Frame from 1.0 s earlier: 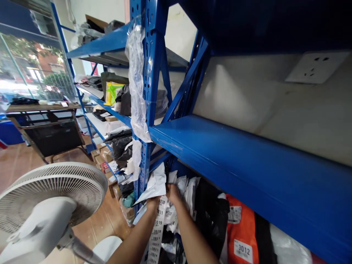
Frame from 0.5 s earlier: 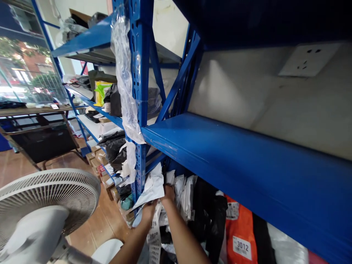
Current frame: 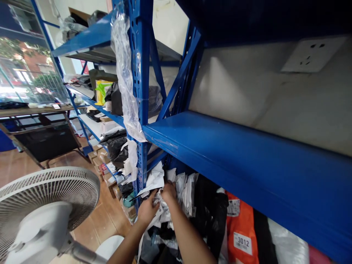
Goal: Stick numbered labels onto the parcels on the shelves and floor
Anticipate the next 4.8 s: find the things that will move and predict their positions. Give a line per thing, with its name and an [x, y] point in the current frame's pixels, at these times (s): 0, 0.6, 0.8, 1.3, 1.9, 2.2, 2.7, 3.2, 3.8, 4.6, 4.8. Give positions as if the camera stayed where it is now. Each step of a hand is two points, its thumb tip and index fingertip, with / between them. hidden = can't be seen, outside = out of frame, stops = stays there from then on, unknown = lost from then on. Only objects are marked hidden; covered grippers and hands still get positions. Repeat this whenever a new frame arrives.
strip of numbered labels: [154, 219] hidden hidden hidden hidden hidden hidden [133, 212] [142, 231] [149, 218] [151, 219]
pale grey plastic mailer: [153, 180] [153, 175] [153, 175] [147, 176] [145, 174] [147, 174] [147, 174] [144, 184] [140, 190] [145, 189] [145, 189]
small black plastic mailer: hidden [157, 180] [157, 180] [157, 180] [157, 180] [156, 182] [155, 189] [157, 176] stops
left hand: [156, 203]/[155, 190] [153, 190]/[153, 187] [151, 190]/[151, 189] [150, 185]/[150, 187] [144, 183]/[144, 187] [151, 197]/[155, 193] [144, 187]/[145, 187] [133, 203]/[135, 206] [148, 214]/[147, 212] unknown
right hand: [162, 189]/[161, 185] [161, 190]/[161, 188] [160, 191]/[161, 189] [161, 192]/[161, 192] [160, 191]/[160, 191] [163, 190]/[164, 181] [164, 187]/[159, 178] [151, 185]/[150, 181] [153, 190]/[148, 182] [156, 193]/[153, 193] [158, 194]/[155, 194]

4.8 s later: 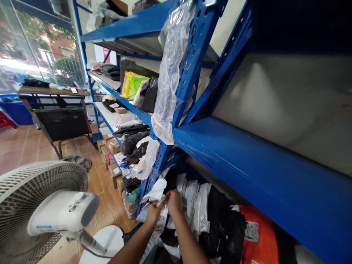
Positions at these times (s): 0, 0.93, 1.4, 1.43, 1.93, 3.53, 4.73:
strip of numbered labels: [160, 222] [149, 213] [151, 213] [152, 213] [154, 214] [149, 221] [159, 208]
pale grey plastic mailer: [157, 190] [164, 189] [169, 183] [169, 182] [169, 183] [166, 185] [164, 190]
white label 3031: hidden [154, 202] [161, 198] [161, 198] [168, 194] [158, 196] [162, 194]
left hand: [165, 200]/[164, 207] [157, 201]/[155, 205] [169, 201]/[166, 201] [169, 201]/[166, 201] [170, 197]/[168, 197] [160, 196]/[159, 200] [161, 191]/[161, 199]
right hand: [169, 198]/[166, 196] [169, 188]/[166, 184] [172, 194]/[171, 179] [172, 194]/[171, 179] unknown

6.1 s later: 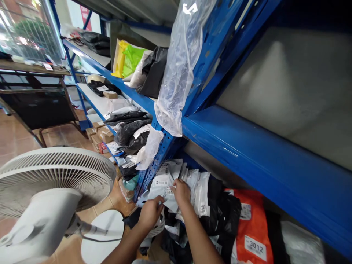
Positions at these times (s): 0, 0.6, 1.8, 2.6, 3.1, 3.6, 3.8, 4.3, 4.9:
strip of numbered labels: [158, 222] [151, 244] outside outside outside outside outside outside outside
white numbered label: hidden hidden outside outside outside outside outside [189, 240] [186, 240]
left hand: [161, 204]/[163, 202] [161, 255]/[168, 242] outside outside outside outside outside outside/[181, 263] outside/[179, 254]
right hand: [173, 187]/[172, 184] [150, 254]/[153, 225] outside outside outside/[189, 258] outside outside [187, 244]/[190, 236] [188, 250]/[186, 242]

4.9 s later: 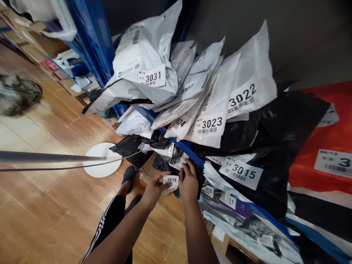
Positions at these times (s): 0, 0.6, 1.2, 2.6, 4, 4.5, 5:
strip of numbered labels: [171, 183] [169, 183] [174, 188] [169, 190] [167, 172] [168, 173] [170, 171]
left hand: [174, 184]/[171, 173] [172, 184]/[169, 174] [175, 179]/[172, 182] [174, 180]/[169, 184] [174, 161]/[174, 166] [173, 155]/[172, 162] [175, 156]/[173, 163]
right hand: [182, 169]/[180, 163] [180, 174]/[177, 167] [178, 183]/[178, 181] [178, 178]/[176, 179] [178, 161]/[178, 158] [176, 158]/[177, 161] [178, 155]/[179, 163]

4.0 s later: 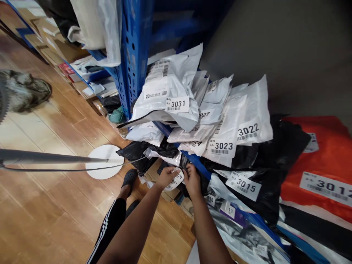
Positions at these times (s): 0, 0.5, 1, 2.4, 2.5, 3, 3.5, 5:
strip of numbered labels: [174, 180] [175, 181] [176, 179] [169, 171] [170, 171] [170, 170] [152, 171] [155, 177]
black mailer with white shipping label: [168, 154] [167, 154] [167, 154] [163, 149] stops
left hand: [182, 170]/[181, 173] [180, 164]/[178, 170] [182, 164]/[178, 171] [175, 158]/[171, 163] [175, 159]/[172, 164] [174, 157]/[172, 165] [154, 164]/[156, 169] [160, 167]/[155, 170]
right hand: [185, 170]/[184, 166] [183, 167]/[182, 169] [184, 164]/[184, 172] [176, 158]/[177, 160] [176, 157]/[177, 160] [177, 156]/[177, 159] [177, 156]/[181, 159] [171, 151]/[176, 149]

